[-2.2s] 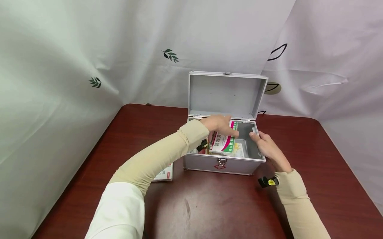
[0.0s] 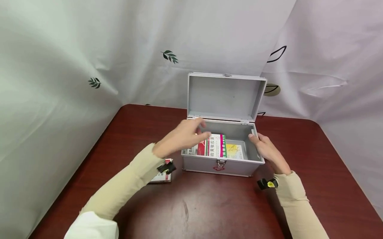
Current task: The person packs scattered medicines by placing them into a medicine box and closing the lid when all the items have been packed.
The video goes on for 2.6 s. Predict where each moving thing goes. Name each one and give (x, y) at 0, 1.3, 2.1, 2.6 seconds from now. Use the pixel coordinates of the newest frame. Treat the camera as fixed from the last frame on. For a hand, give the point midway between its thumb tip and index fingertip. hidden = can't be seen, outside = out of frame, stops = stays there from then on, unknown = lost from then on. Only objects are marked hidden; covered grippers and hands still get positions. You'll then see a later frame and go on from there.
red and white medicine carton: (159, 174) (155, 168) (153, 157) (169, 141)
left hand: (205, 133) (154, 171) (160, 150) (175, 130)

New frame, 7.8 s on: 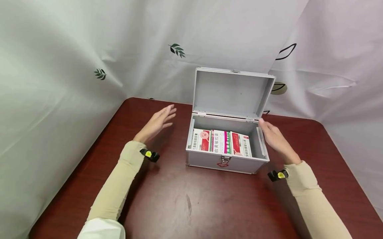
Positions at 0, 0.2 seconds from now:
left hand: (170, 106) (179, 93)
right hand: (260, 120) (266, 103)

